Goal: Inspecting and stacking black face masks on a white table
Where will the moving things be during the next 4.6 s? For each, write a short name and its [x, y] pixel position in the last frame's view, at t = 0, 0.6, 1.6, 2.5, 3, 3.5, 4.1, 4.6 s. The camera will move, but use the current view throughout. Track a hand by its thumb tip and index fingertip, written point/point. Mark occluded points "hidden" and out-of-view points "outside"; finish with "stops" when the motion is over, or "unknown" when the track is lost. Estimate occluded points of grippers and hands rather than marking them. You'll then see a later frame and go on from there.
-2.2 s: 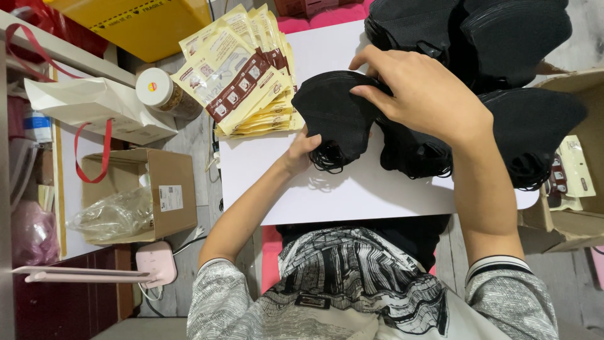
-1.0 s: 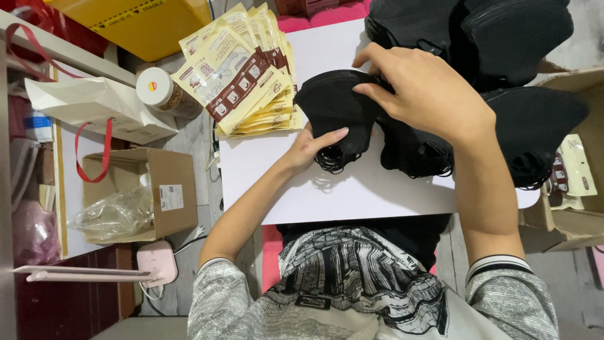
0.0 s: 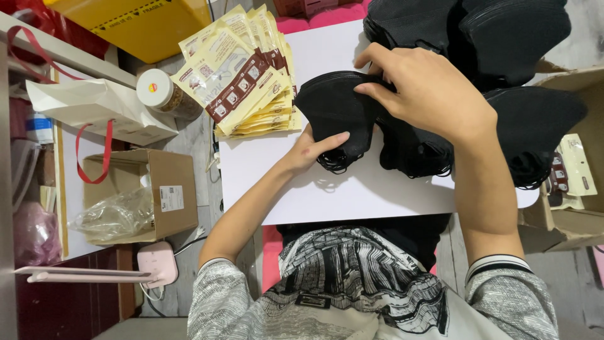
left hand: [344, 136]/[347, 113] [344, 132]/[350, 114] [344, 133]/[350, 114] [341, 132]/[347, 115] [341, 136]/[349, 122] [345, 138]/[354, 125] [338, 126]/[344, 112] [338, 125]/[340, 110]
right hand: [361, 89]/[364, 68] [361, 89]/[363, 67] [362, 88]/[365, 68] [365, 89]/[366, 68] [364, 93]/[365, 73] [365, 93]/[368, 74] [410, 89]/[417, 73] [422, 102]/[424, 75]

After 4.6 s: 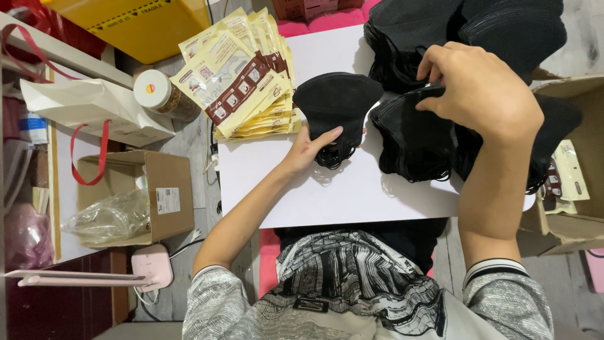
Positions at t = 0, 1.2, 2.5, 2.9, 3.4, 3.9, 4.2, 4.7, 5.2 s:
single black face mask: [414, 127] [414, 127] [416, 125] [417, 123] [417, 123] [418, 123] [423, 119] [431, 109] [429, 100]
right hand: [423, 108]/[425, 82] [427, 106]/[427, 80] [429, 99]/[429, 91] [429, 96]/[433, 92] [433, 99]/[436, 95] [435, 97]/[431, 91] [438, 91]/[439, 85] [443, 78]/[446, 76] [445, 68]/[447, 61]

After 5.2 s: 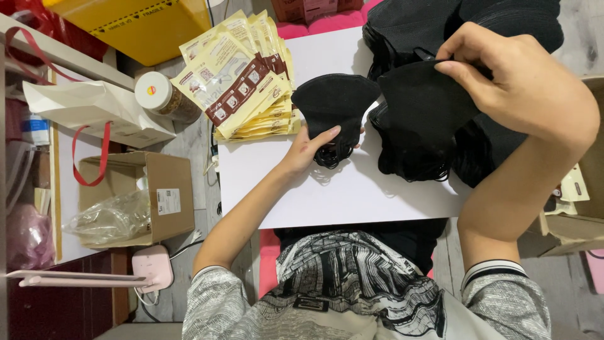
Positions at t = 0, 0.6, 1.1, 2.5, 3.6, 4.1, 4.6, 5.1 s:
single black face mask: [428, 101] [419, 106] [410, 112] [371, 136] [345, 141] [341, 126] stops
left hand: [338, 130]/[347, 117] [337, 130]/[345, 117] [338, 129]/[349, 118] [334, 134]/[336, 122] [318, 145]/[322, 121] [327, 137]/[322, 122] [332, 139]/[337, 134] [334, 140]/[340, 135]
right hand: [444, 69]/[447, 63] [433, 76]/[435, 70] [423, 81]/[421, 74] [383, 114]/[379, 107] [357, 129]/[369, 120] [358, 111]/[374, 105] [361, 107]/[377, 102] [361, 104]/[376, 98]

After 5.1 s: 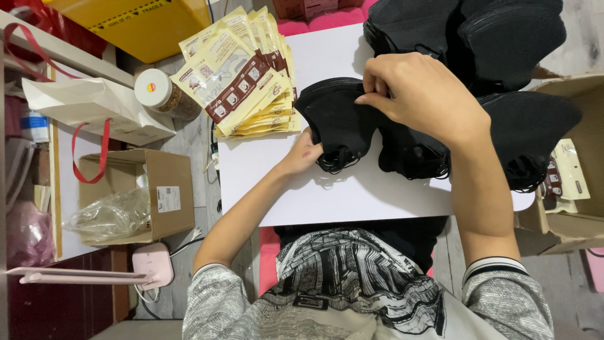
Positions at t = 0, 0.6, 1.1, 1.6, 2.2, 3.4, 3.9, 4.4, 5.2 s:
small stack of black face masks: [334, 110] [334, 111] [335, 115] [335, 119] [336, 121] [334, 141] stops
left hand: [334, 138]/[340, 133] [335, 139]/[341, 131] [318, 151]/[328, 135] [318, 153]/[325, 127] [316, 152]/[355, 125] [312, 138]/[331, 123] [326, 130]/[340, 123] stops
right hand: [362, 102]/[377, 95] [361, 101]/[376, 93] [355, 100]/[372, 93] [352, 98]/[365, 75] [351, 102]/[354, 75] [343, 122]/[344, 95] [341, 120]/[345, 94] stops

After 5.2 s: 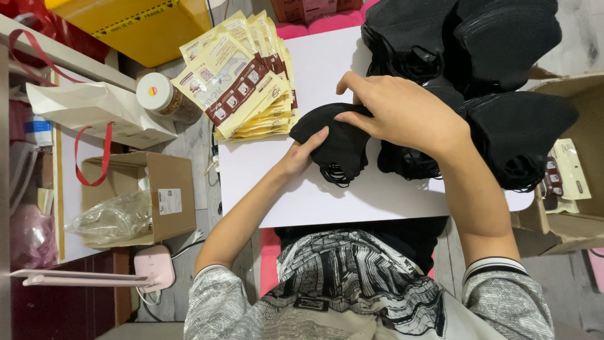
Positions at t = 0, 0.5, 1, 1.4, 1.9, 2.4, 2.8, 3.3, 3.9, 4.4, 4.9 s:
left hand: [325, 129]/[340, 125] [324, 129]/[340, 125] [325, 128]/[339, 123] [320, 126]/[336, 119] [319, 125]/[334, 117] [317, 128]/[329, 111] stops

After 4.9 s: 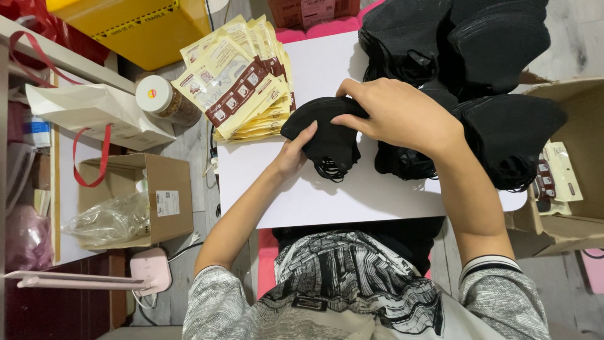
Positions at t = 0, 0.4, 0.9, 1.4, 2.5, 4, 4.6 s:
small stack of black face masks: [326, 132] [326, 132] [320, 146] [335, 186] [332, 169] [348, 128] [336, 121]
left hand: [314, 126]/[326, 111] [314, 125]/[327, 111] [305, 141]/[316, 124] [322, 203]/[320, 171] [332, 177]/[328, 162] [363, 152]/[366, 129] [341, 134]/[353, 124]
right hand: [341, 119]/[343, 102] [342, 119]/[344, 101] [336, 142]/[342, 123] [346, 190]/[344, 170] [333, 179]/[340, 135] [366, 123]/[375, 111] [423, 92]/[434, 74]

